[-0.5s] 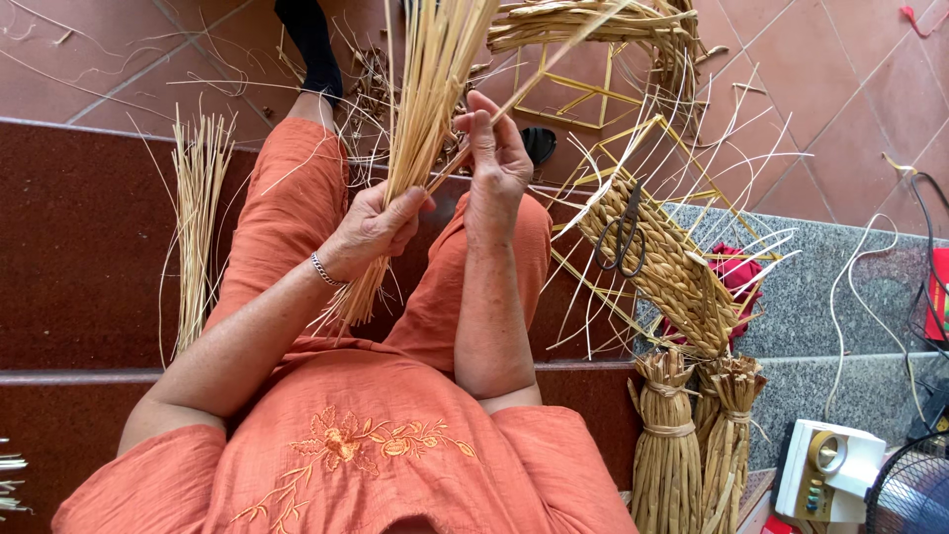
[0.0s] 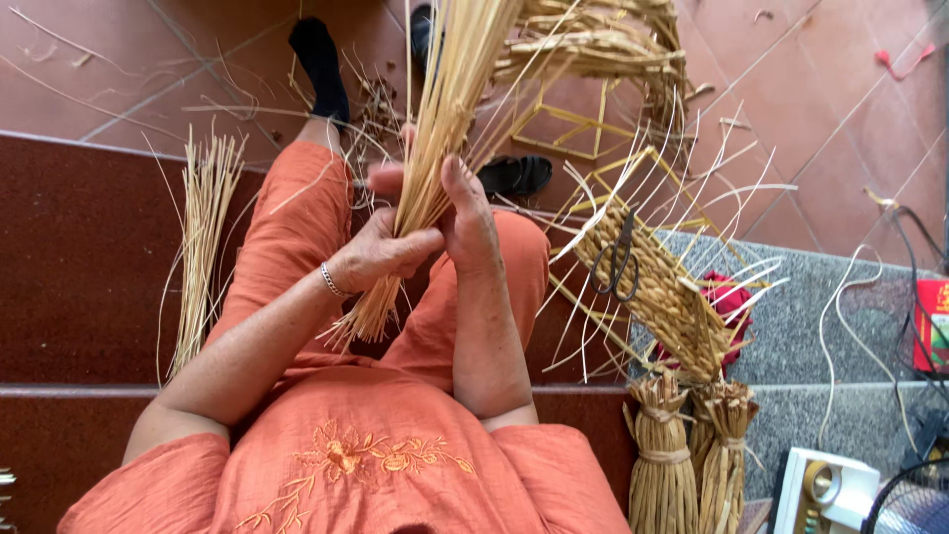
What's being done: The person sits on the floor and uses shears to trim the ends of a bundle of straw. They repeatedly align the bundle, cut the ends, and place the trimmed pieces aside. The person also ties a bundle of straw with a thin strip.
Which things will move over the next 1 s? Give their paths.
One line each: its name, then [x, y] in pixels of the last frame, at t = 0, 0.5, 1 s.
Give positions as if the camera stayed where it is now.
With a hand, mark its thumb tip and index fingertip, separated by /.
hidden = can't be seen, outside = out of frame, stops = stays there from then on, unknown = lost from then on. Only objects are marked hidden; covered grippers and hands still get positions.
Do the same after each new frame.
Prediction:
left hand: [432, 232]/[427, 243] [446, 247]/[442, 225] [407, 148]/[404, 130]
right hand: [457, 159]/[415, 129] [430, 166]/[419, 162] [416, 165]/[418, 150]

